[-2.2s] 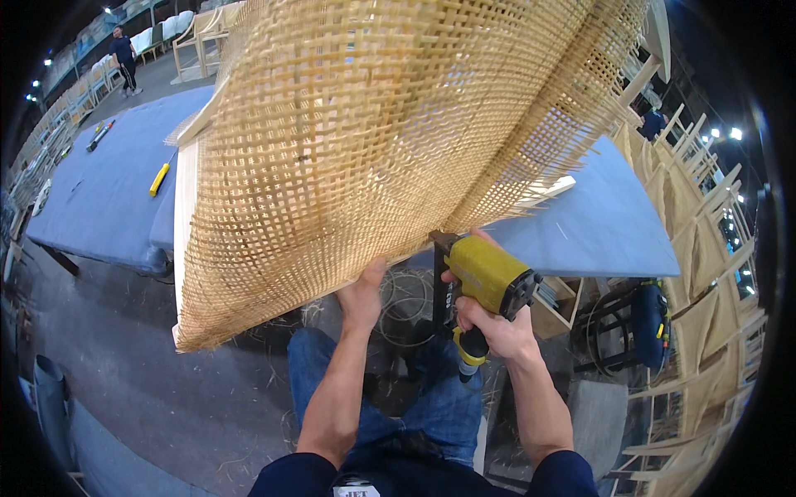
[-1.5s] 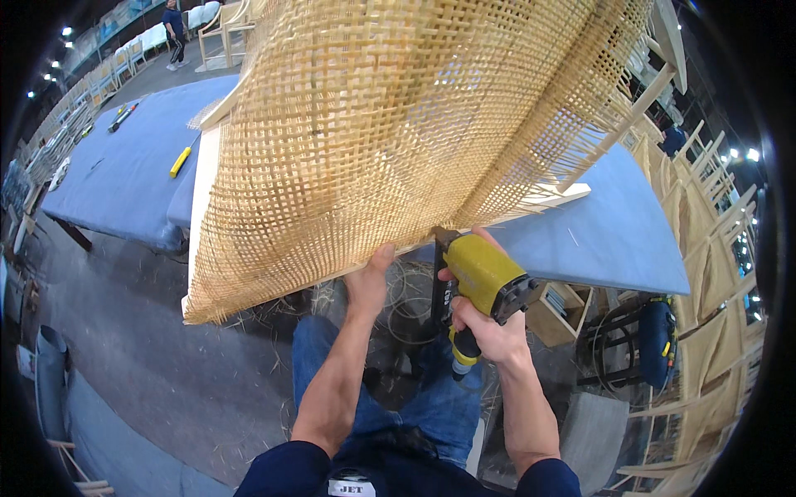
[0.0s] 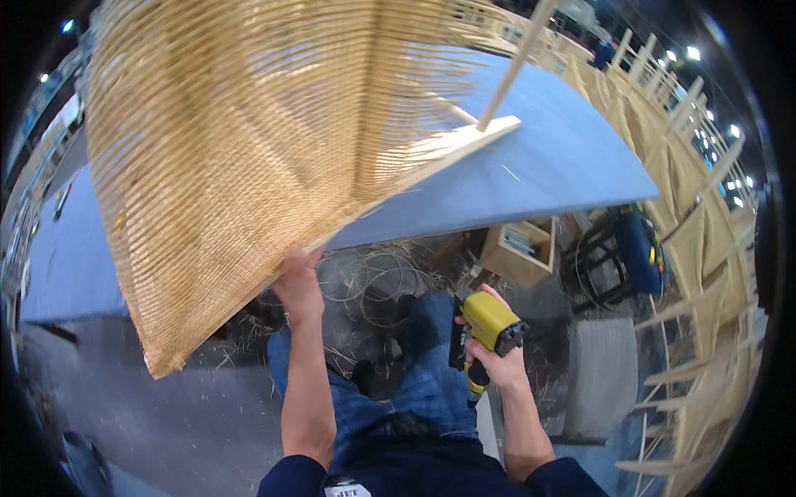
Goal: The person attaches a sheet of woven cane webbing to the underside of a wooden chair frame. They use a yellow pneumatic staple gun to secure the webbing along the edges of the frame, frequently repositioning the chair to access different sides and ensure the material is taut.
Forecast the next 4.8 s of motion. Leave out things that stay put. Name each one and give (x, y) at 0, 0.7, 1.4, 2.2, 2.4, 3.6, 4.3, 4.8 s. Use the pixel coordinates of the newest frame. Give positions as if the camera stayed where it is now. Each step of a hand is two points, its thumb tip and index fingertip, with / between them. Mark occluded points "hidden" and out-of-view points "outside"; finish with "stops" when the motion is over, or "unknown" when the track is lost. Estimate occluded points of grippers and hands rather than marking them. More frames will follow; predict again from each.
yellow pneumatic staple gun: (485, 331) (471, 344) (410, 334) (362, 347) stops
wooden chair with cane webbing: (280, 149) (262, 111) stops
left hand: (282, 243)/(271, 232) (409, 359)/(445, 390) (383, 402)/(378, 364) (356, 385)/(354, 367) (355, 384)/(351, 366) (354, 383)/(350, 361) (358, 382)/(349, 359) (369, 374)/(361, 358)
right hand: (469, 344)/(484, 289) (495, 357)/(466, 284) (437, 329)/(430, 327) (530, 251)/(529, 248) (528, 249)/(529, 248) (531, 241)/(533, 234) (540, 231)/(548, 224) (565, 233)/(570, 232)

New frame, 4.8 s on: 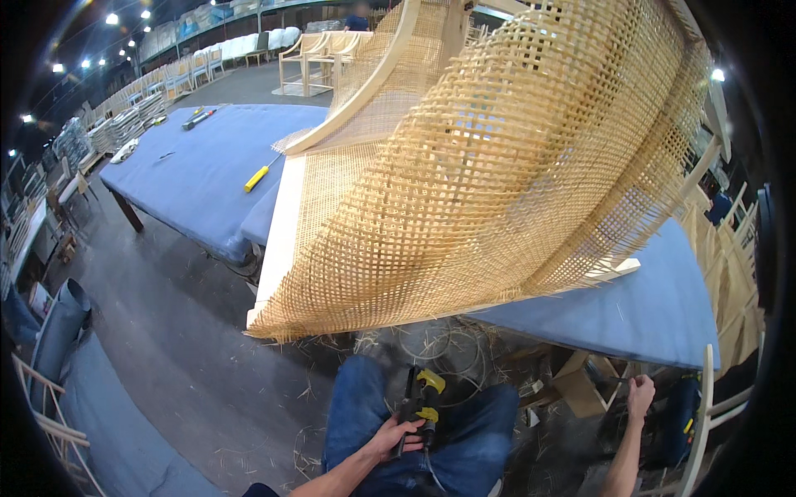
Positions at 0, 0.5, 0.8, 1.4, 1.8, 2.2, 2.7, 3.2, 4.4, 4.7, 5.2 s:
yellow pneumatic staple gun: (422, 400) (420, 399) (435, 400) (433, 426) (434, 432) (448, 432) (439, 432) (443, 425) (528, 418) (589, 398) (610, 320)
strip of metal staples: (618, 379) (593, 389) (492, 406) (442, 413) (437, 415) (459, 410) (457, 416) (450, 411) hidden hidden hidden
left hand: (416, 428)/(415, 411) (413, 431)/(415, 414) (410, 448)/(414, 415) (397, 481)/(408, 440) (395, 482)/(407, 441) (410, 481)/(421, 448) (399, 485)/(417, 444) (399, 484)/(413, 444) (476, 467)/(498, 402) (463, 411)/(464, 361) (428, 330)/(428, 300)
right hand: (633, 380)/(637, 380) (609, 401)/(608, 400) (521, 409)/(521, 403) (463, 396)/(462, 388) (457, 402)/(458, 392) (481, 399)/(482, 391) (476, 401)/(482, 391) (492, 393)/(501, 378) (547, 417)/(526, 425) (580, 409)/(585, 386) (613, 337)/(620, 300)

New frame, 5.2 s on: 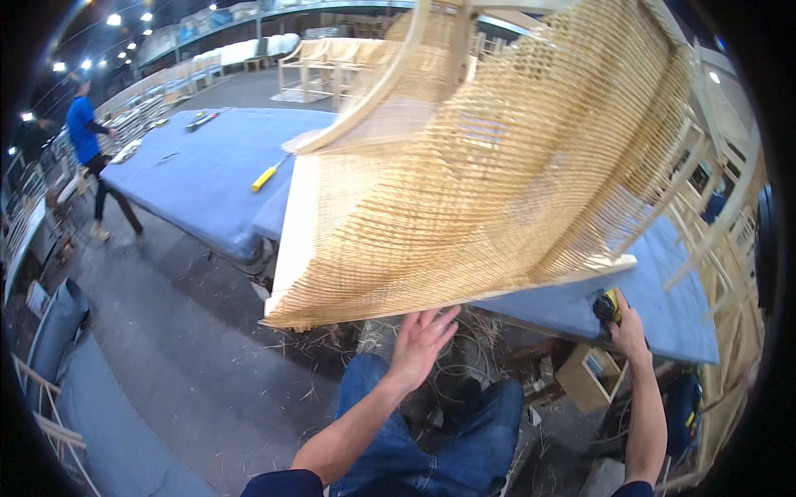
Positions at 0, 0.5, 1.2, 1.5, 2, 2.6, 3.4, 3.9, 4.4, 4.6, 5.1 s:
yellow pneumatic staple gun: (607, 308) (618, 310) (618, 310) (618, 310) (618, 310) (618, 310) (602, 296) (580, 359) (544, 333) (543, 328) (542, 324)
wooden chair with cane webbing: (479, 174) (479, 174) (499, 153) (498, 153) (493, 153) (495, 181) (485, 183) (482, 189) (484, 183) (482, 181) (476, 193)
left hand: (435, 320)/(433, 292) (454, 303)/(453, 274) (461, 277)/(474, 280) (476, 278)/(481, 286) (469, 287)/(471, 288) (485, 286)/(488, 294) (479, 282)/(469, 264) (482, 282)/(473, 264) (485, 283)/(481, 269) stops
right hand: (611, 324)/(616, 288) (543, 327)/(546, 306) (499, 276)/(492, 288) (494, 274)/(490, 293) (491, 279)/(486, 294) (502, 285)/(496, 305) (605, 316)/(617, 277) (570, 374)/(575, 356) (524, 349)/(530, 330) (523, 343)/(529, 326) (521, 348)/(526, 309)

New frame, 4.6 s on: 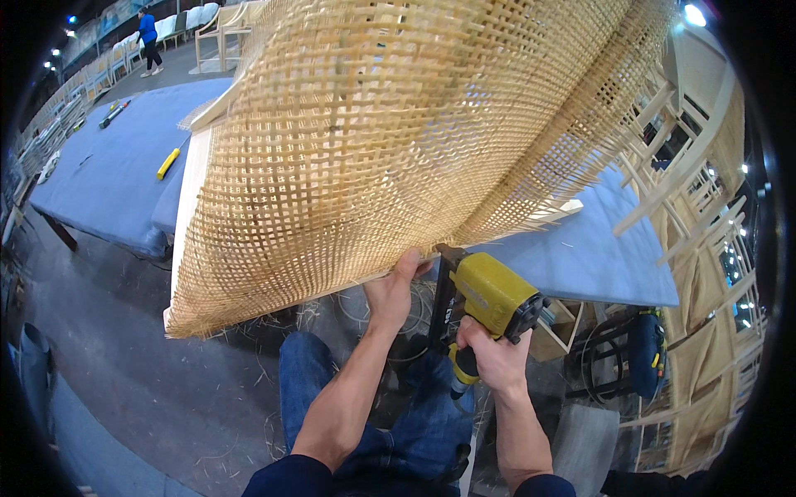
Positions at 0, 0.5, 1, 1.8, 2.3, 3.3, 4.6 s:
yellow pneumatic staple gun: (485, 302) (483, 297) (483, 299) (473, 310) (462, 312) (457, 315) (434, 325)
wooden chair with cane webbing: (398, 130) (392, 145) (388, 151) (390, 152) (392, 147) (378, 158) (387, 150)
left hand: (411, 251)/(407, 234) (413, 254)/(407, 235) (414, 253)/(409, 236) (416, 256)/(412, 242) (407, 254)/(408, 247) (395, 261)/(399, 250) (354, 261)/(350, 244)
right hand: (463, 319)/(468, 298) (461, 325)/(463, 278) (460, 331)/(480, 251) (451, 341)/(471, 257) (439, 337)/(458, 259) (432, 348)/(454, 269) (411, 355)/(432, 279)

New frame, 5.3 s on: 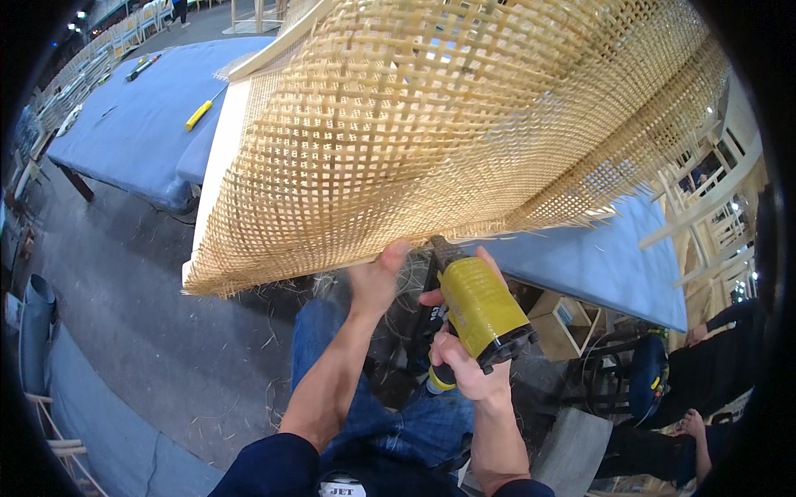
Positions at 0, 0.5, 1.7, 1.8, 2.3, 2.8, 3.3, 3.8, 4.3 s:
yellow pneumatic staple gun: (474, 311) (465, 310) (449, 312) (444, 311) (437, 316) (424, 306) (500, 350) (478, 331) (475, 325)
wooden chair with cane webbing: (429, 130) (439, 120) (451, 109) (445, 110) (441, 111) (435, 117) (469, 145) (464, 146) (459, 148)
left hand: (400, 239)/(390, 221) (397, 232)/(387, 214) (386, 234)/(384, 215) (385, 236)/(387, 220) (361, 235)/(352, 210) (359, 229)/(360, 216) (417, 254)/(410, 232) (406, 256)/(391, 232) (401, 256)/(390, 237)
right hand: (441, 340)/(469, 263) (433, 341)/(462, 260) (414, 344)/(445, 265) (410, 346)/(442, 265) (401, 349)/(436, 263) (391, 335)/(424, 256) (467, 372)/(504, 300) (447, 347)/(480, 279) (444, 345)/(473, 274)

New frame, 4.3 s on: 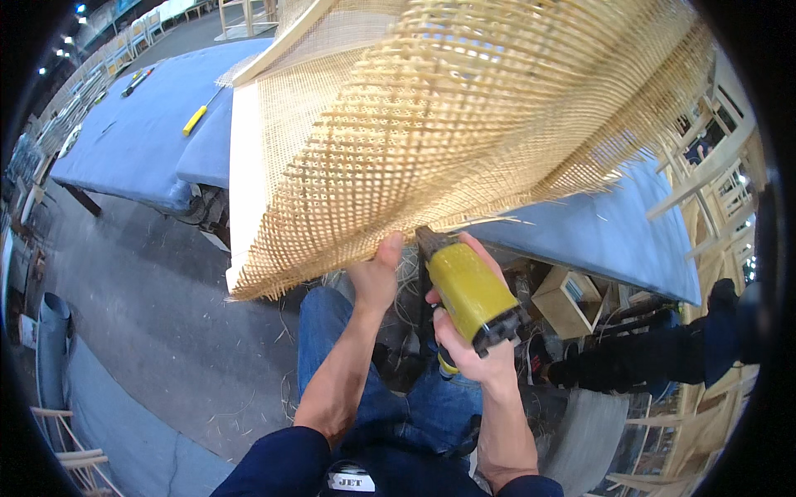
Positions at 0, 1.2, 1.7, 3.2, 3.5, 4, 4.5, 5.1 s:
yellow pneumatic staple gun: (466, 296) (439, 304) (436, 309) (411, 315) (402, 319) (394, 316) (382, 318) (372, 321)
wooden chair with cane webbing: (442, 124) (437, 123) (438, 121) (417, 137) (418, 131) (412, 133) stops
left hand: (394, 235)/(382, 218) (391, 237)/(384, 218) (374, 241)/(348, 210) (349, 249)/(344, 229) (348, 246)/(342, 224) (341, 248)/(343, 233) stops
right hand: (435, 318)/(461, 245) (417, 323)/(439, 246) (412, 332)/(436, 252) (378, 336)/(406, 260) (367, 344)/(400, 261) (367, 336)/(393, 258) (357, 338)/(381, 260) (343, 343)/(366, 267)

